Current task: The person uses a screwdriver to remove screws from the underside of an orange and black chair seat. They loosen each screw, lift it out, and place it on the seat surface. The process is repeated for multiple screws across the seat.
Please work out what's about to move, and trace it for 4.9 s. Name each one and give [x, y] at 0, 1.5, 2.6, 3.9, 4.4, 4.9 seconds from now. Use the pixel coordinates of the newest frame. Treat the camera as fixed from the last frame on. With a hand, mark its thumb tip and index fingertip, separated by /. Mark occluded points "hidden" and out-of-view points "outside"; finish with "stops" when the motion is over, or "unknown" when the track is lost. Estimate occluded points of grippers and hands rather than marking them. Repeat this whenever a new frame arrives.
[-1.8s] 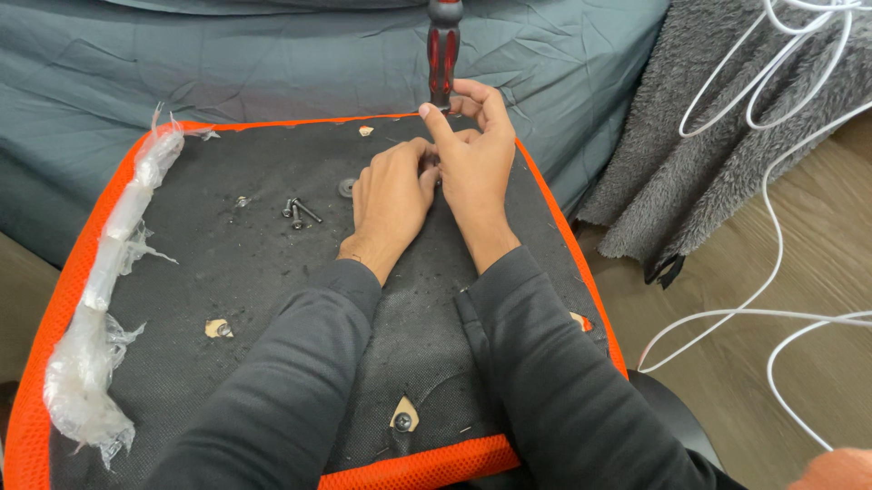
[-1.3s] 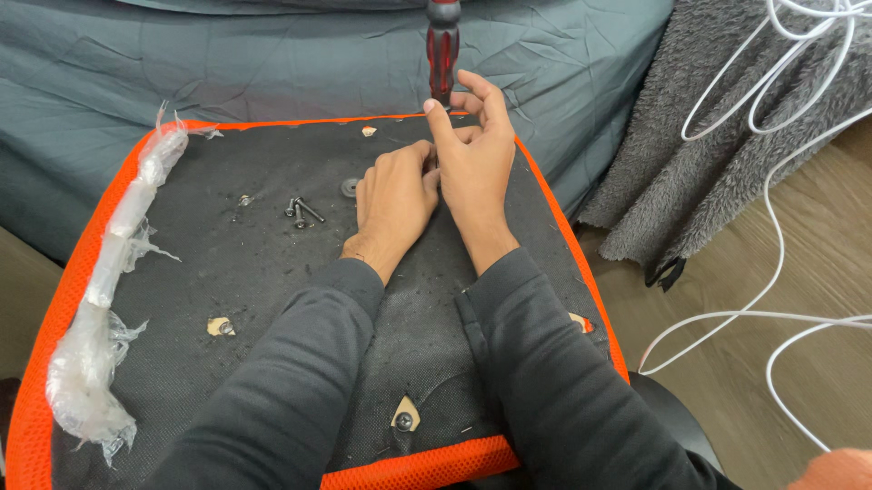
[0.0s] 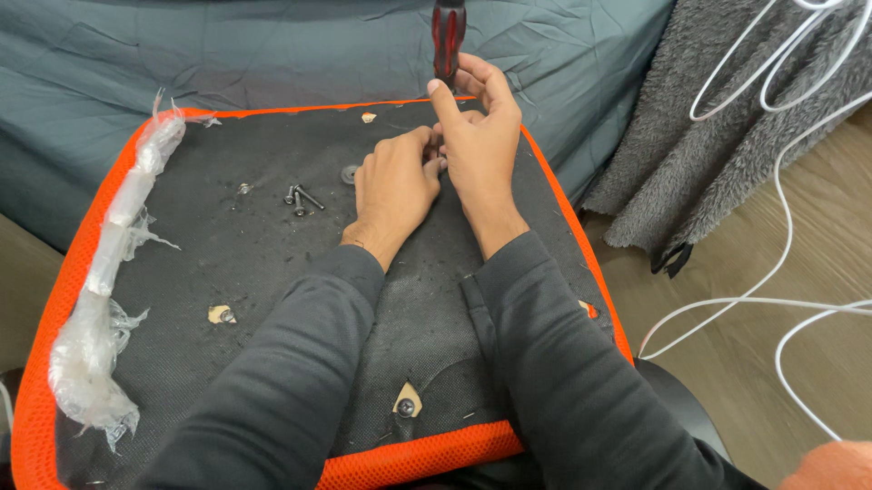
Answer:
red and black screwdriver: [447, 50] [439, 51] [430, 52] [427, 55] [442, 56] [432, 59]
right hand: [435, 88]/[456, 62] [431, 91]/[456, 65] [425, 89]/[443, 62] [422, 100]/[459, 17] [421, 96]/[478, 12] [421, 99]/[460, 13]

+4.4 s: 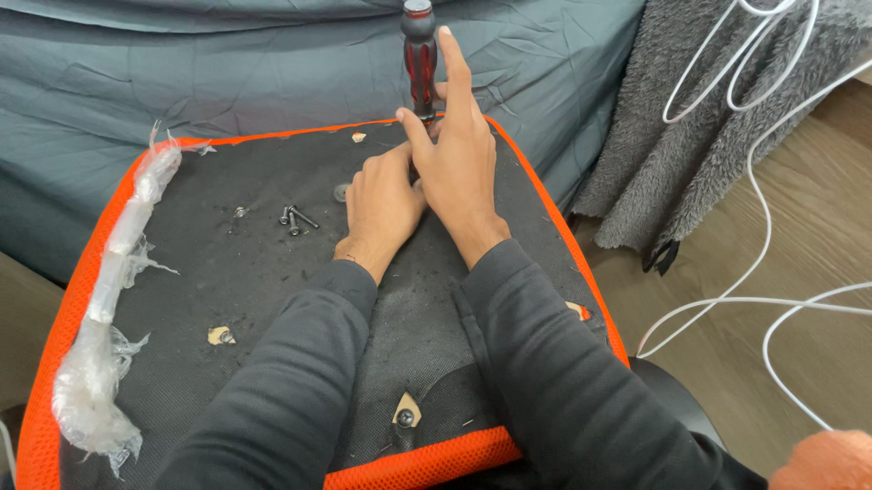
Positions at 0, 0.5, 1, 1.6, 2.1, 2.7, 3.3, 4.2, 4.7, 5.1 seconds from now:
red and black screwdriver: [421, 78] [412, 80] [421, 83] [411, 82] [428, 81] [467, 82] [449, 81] [421, 99] [387, 106] [383, 103]
left hand: [431, 177]/[423, 158] [432, 174]/[419, 155] [425, 184]/[418, 162] [425, 184]/[419, 165] [425, 185]/[422, 164] [409, 218]/[401, 187] [365, 222]/[388, 208] [245, 192]/[254, 156] [273, 227]/[283, 201] [283, 212]/[289, 191]
right hand: [404, 116]/[452, 35] [403, 119]/[434, 38] [405, 117]/[450, 45] [398, 120]/[429, 68] [402, 109]/[425, 98] [435, 101]/[435, 111] [417, 104]/[420, 121] [384, 100]/[373, 114] [347, 111]/[343, 129] [343, 109]/[340, 127]

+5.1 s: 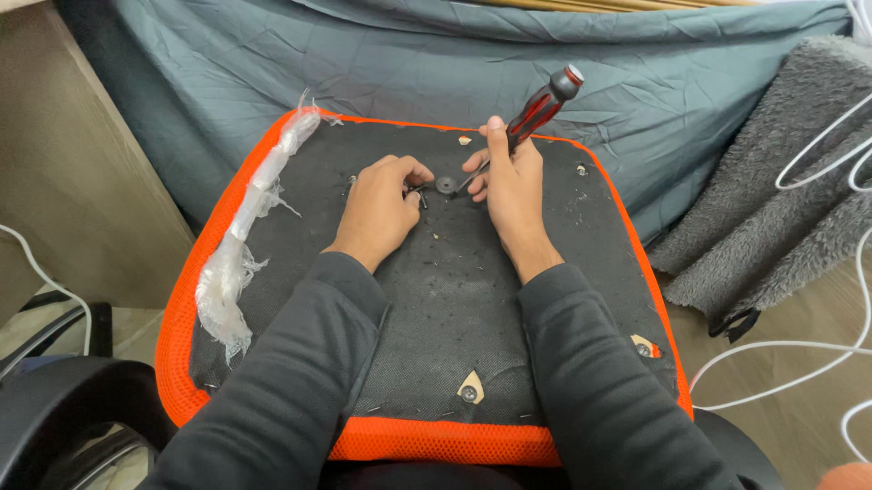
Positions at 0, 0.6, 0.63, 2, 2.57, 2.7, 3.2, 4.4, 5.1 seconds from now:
red and black screwdriver: [529, 120] [478, 105] [472, 109] [479, 144] [611, 112] [619, 122] [634, 132] [646, 128] [663, 133]
short black screw: hidden hidden hidden hidden [472, 161] [495, 175] [538, 194] hidden hidden
left hand: [415, 196]/[425, 179] [419, 180]/[429, 174] [418, 178]/[428, 173] [426, 146]/[426, 134] [472, 168]/[475, 131] [498, 182]/[501, 142] [546, 199]/[535, 147] [585, 206]/[587, 187] [593, 206]/[600, 181]
right hand: [497, 119]/[480, 133] [461, 123]/[479, 141] [459, 129]/[476, 140] [473, 162]/[493, 155] [572, 119]/[569, 131] [581, 118]/[566, 135] [612, 119]/[590, 135] [623, 119]/[606, 142] [640, 117]/[622, 138]

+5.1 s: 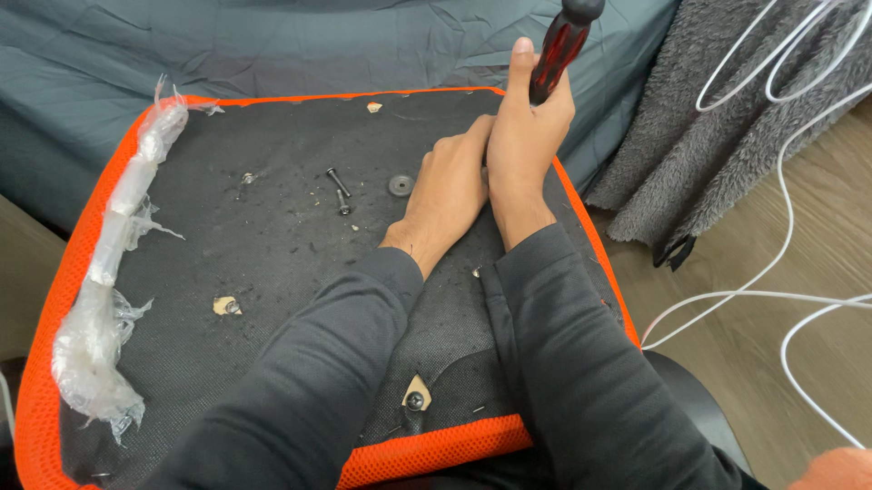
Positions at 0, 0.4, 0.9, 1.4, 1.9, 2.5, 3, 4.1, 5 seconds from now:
red and black screwdriver: [555, 60] [551, 58] [548, 67] [507, 77] [403, 77] [224, 76] [206, 74] [167, 44] [168, 58]
short black screw: hidden hidden [388, 138] hidden hidden hidden hidden [184, 163] [192, 168]
left hand: [494, 159]/[498, 128] [487, 162]/[497, 125] [401, 140]/[397, 138] [239, 157]/[226, 142] [183, 147]/[175, 134] [187, 179]/[185, 173] [190, 173]/[202, 155] [188, 177]/[181, 153] [200, 181]/[192, 166]
right hand: [525, 43]/[513, 73] [525, 49]/[516, 74] [514, 51]/[494, 77] [469, 62]/[442, 84] [355, 63]/[344, 90] [153, 87]/[197, 101] [148, 87]/[197, 115] [76, 32]/[158, 30] [85, 55]/[163, 57]

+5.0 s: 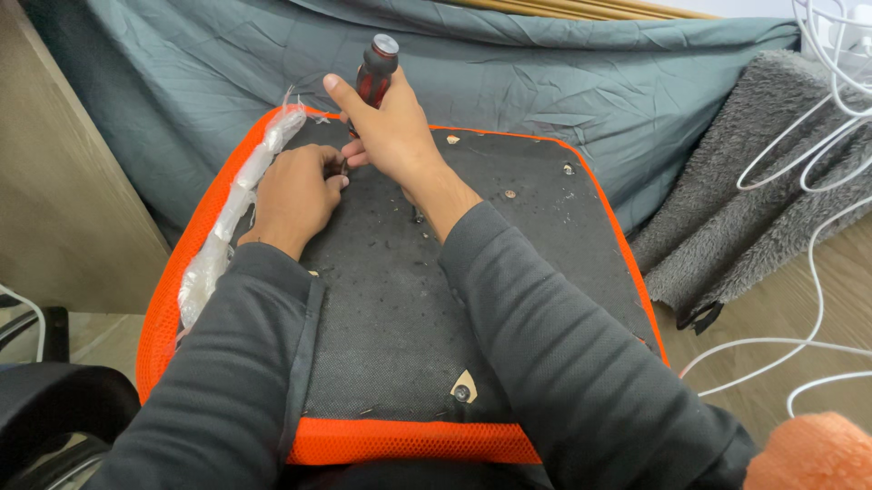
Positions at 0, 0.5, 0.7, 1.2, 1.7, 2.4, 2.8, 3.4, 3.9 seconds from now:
right hand: [329, 79]/[360, 87] [322, 79]/[355, 81] [323, 77]/[359, 78] [342, 61]/outside [349, 68]/[381, 19] [356, 71]/[376, 5] [352, 72]/[385, 14] [381, 74]/[407, 11] [350, 69]/[382, 19]

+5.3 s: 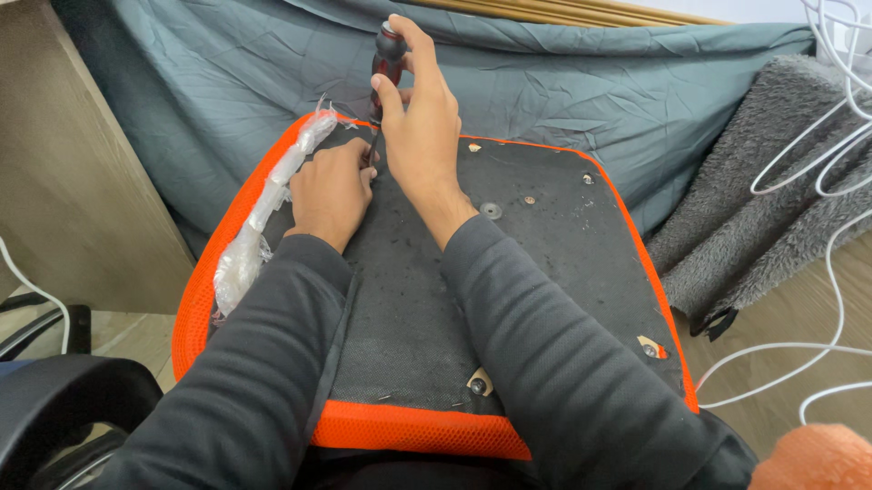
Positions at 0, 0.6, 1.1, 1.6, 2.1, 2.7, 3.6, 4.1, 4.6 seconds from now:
right hand: [379, 83]/[394, 22] [377, 82]/[408, 28] [369, 79]/[391, 18] [371, 81]/[392, 27] [381, 82]/[390, 14] [368, 76]/[389, 23] [363, 57]/[374, 18] [364, 46]/[379, 32] [373, 48]/[388, 37]

